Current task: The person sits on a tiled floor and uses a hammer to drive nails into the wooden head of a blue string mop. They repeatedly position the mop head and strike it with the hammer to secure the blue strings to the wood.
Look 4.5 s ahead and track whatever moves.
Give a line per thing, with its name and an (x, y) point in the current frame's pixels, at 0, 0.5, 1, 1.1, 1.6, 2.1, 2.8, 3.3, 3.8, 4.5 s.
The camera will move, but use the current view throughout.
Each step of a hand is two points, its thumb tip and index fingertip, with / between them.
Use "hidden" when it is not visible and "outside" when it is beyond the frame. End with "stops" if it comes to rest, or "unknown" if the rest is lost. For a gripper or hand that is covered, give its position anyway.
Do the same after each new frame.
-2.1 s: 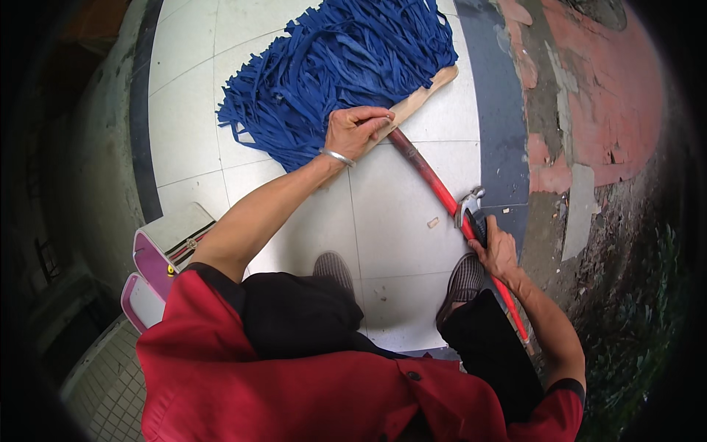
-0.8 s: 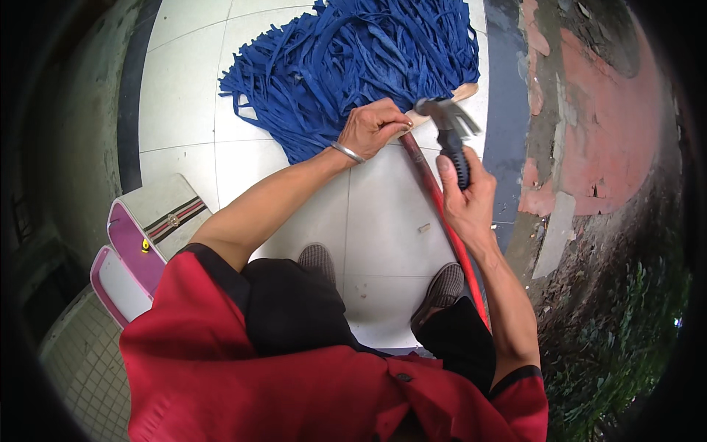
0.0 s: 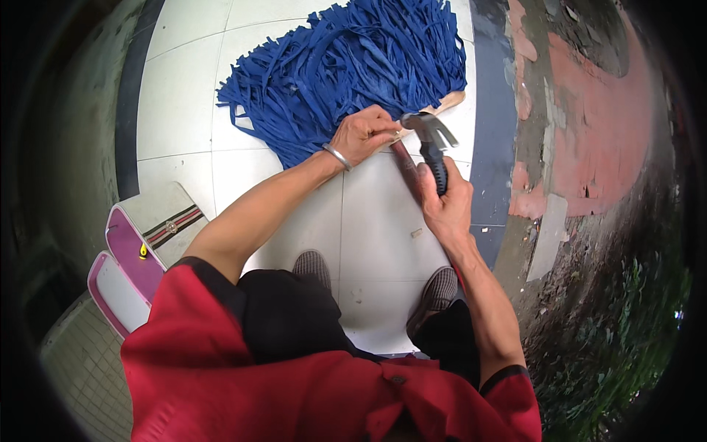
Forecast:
claw hammer with black grip: (431, 148) (420, 153) (417, 149) (424, 130) (451, 120) (484, 139) (435, 132) (461, 133) (493, 147) (439, 133)
left hand: (390, 138)/(396, 126) (381, 159)/(382, 114) stops
right hand: (423, 167)/(429, 164) (420, 169)/(427, 162) (419, 165)/(424, 162) (423, 157)/(429, 151) (430, 152)/(436, 149) (432, 166)/(437, 156) (427, 154)/(433, 161) (427, 161)/(425, 154) (428, 159)/(431, 156) (434, 166)/(434, 161)

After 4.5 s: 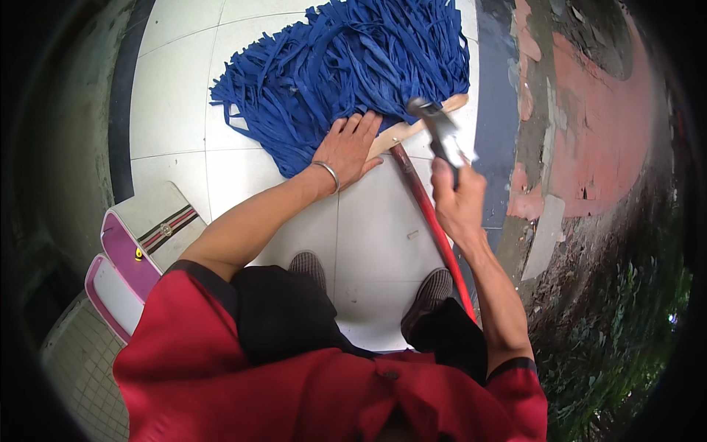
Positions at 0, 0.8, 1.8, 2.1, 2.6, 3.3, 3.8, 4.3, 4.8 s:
claw hammer with black grip: (442, 138) (427, 154) (441, 164) (440, 155) (454, 164) (440, 145) (454, 193) (440, 200) (417, 165)
left hand: (380, 159)/(379, 116) (380, 160)/(379, 119) (380, 156)/(378, 116) (378, 158)/(373, 118) (380, 157)/(378, 115) (378, 155)/(376, 113) (375, 159)/(379, 115) (363, 158)/(374, 116) (375, 158)/(377, 117)
right hand: (435, 172)/(435, 166) (425, 174)/(432, 169) (421, 178)/(433, 173) (425, 176)/(432, 171) (427, 176)/(433, 174) (433, 165)/(440, 165) (431, 209)/(447, 208) (436, 219)/(450, 215) (417, 178)/(427, 185)

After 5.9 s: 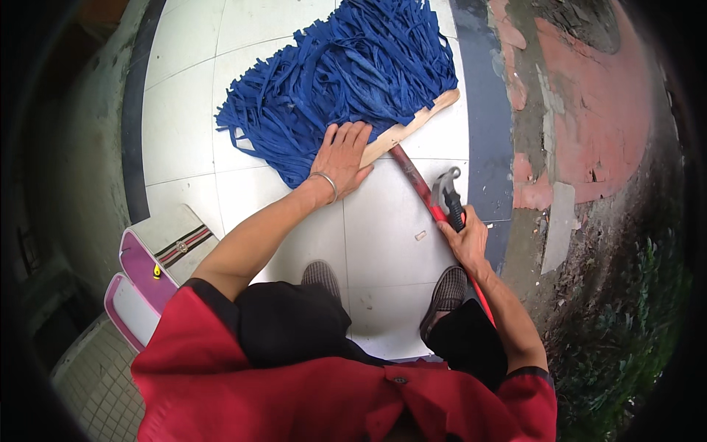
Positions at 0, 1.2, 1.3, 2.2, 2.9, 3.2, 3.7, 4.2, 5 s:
blue string mop with red handle: (371, 105) outside (329, 37) (358, 89) (360, 85) (359, 84) (361, 85) stops
claw hammer with black grip: (451, 199) (481, 140) (484, 151) (446, 197) (418, 191) (407, 146) (412, 141) (397, 153) (389, 190)
left hand: (368, 165)/(367, 126) (380, 110)/(377, 98) (370, 178)/(376, 177) (288, 62)/(276, 56) (372, 137)/(372, 95) (372, 134)/(371, 93) (377, 140)/(367, 91) (363, 143)/(361, 93) (369, 149)/(361, 95)
right hand: (439, 222)/(456, 216) (475, 237)/(484, 202) (472, 216)/(479, 192) (434, 228)/(439, 220) (425, 206)/(434, 198) (408, 166)/(425, 163) (412, 162)/(431, 158) (401, 175)/(418, 161) (395, 194)/(404, 170)

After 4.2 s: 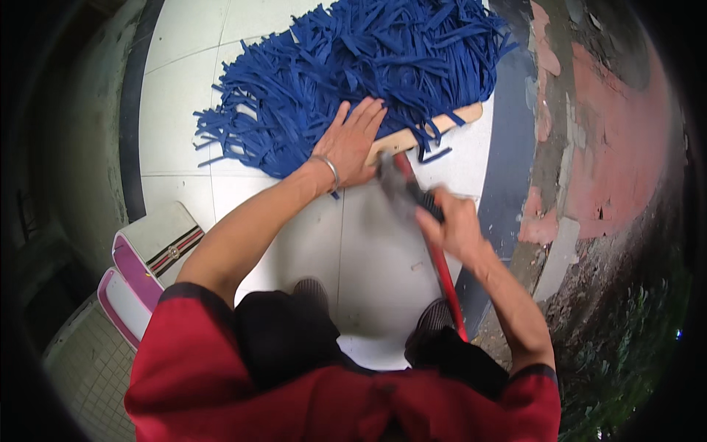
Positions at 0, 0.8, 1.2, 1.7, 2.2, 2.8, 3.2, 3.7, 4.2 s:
claw hammer with black grip: (409, 190) (395, 233) (405, 197) (432, 160) (427, 183) (440, 162) (442, 155) (468, 232) (467, 241)
left hand: (374, 163)/(380, 108) (380, 171)/(380, 110) (376, 168)/(379, 110) (380, 172)/(381, 111) (380, 169)/(381, 109) (383, 167)/(386, 108) (383, 163)/(383, 104) (381, 159)/(395, 116) (367, 155)/(384, 108)
right hand: (409, 214)/(430, 200) (400, 235)/(413, 210) (407, 202)/(428, 195) (427, 181)/(444, 190) (430, 204)/(437, 191) (435, 175)/(448, 185) (441, 180)/(449, 187) (464, 245)/(480, 246) (432, 263)/(447, 249)

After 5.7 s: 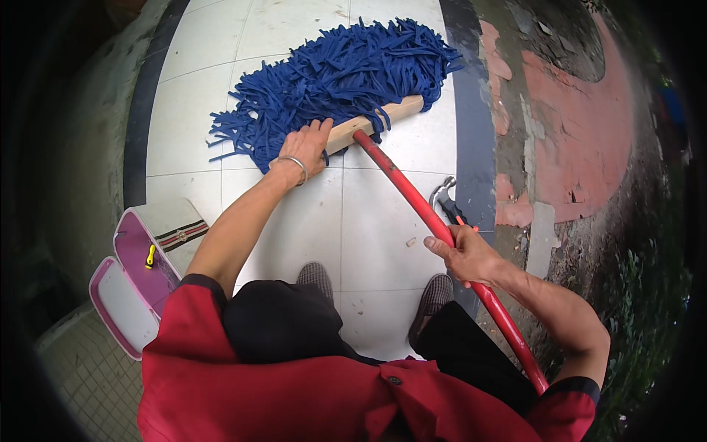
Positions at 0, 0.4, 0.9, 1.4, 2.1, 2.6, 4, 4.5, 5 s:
blue string mop with red handle: (348, 108) (333, 75) (339, 61) (350, 101) (342, 105) (345, 105) (342, 99) (336, 108) (328, 107)
left hand: (314, 154)/(329, 121) (319, 120)/(292, 83) (349, 97)/(368, 76) (314, 111)/(306, 108) (298, 229)/(294, 215) (337, 159)/(340, 120) (336, 99)/(332, 87) (264, 294)/(278, 270) (188, 293)/(200, 284)
right hand: (426, 243)/(444, 257) (440, 232)/(434, 252) (474, 206)/(470, 182) (447, 246)/(448, 212) (435, 251)/(436, 224) (417, 255)/(421, 253) (449, 250)/(446, 231) (420, 257)/(422, 237) (420, 234)/(428, 215)

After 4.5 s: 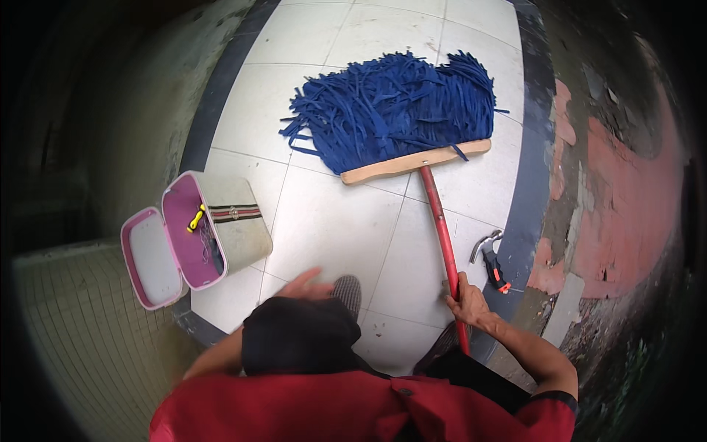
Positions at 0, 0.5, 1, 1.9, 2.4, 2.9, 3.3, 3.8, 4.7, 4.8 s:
blue string mop with red handle: (411, 138) (405, 134) (412, 139) (446, 154) (446, 162) (422, 150) (415, 162) (472, 209) stops
white and pink lidded bin: (213, 225) (204, 226) (204, 180) stops
left hand: (297, 290)/(315, 273) (220, 266)/(234, 261) (215, 273)/(209, 267) outside (337, 411)/(321, 400) outside outside outside outside outside
right hand: (448, 299)/(456, 280) (455, 278)/(467, 261) (451, 266)/(460, 254) (427, 260)/(433, 249) (428, 265)/(438, 254) (425, 227)/(433, 212) (421, 240)/(428, 224) (329, 414)/(289, 394) (328, 423)/(306, 416) (328, 423)/(309, 413)

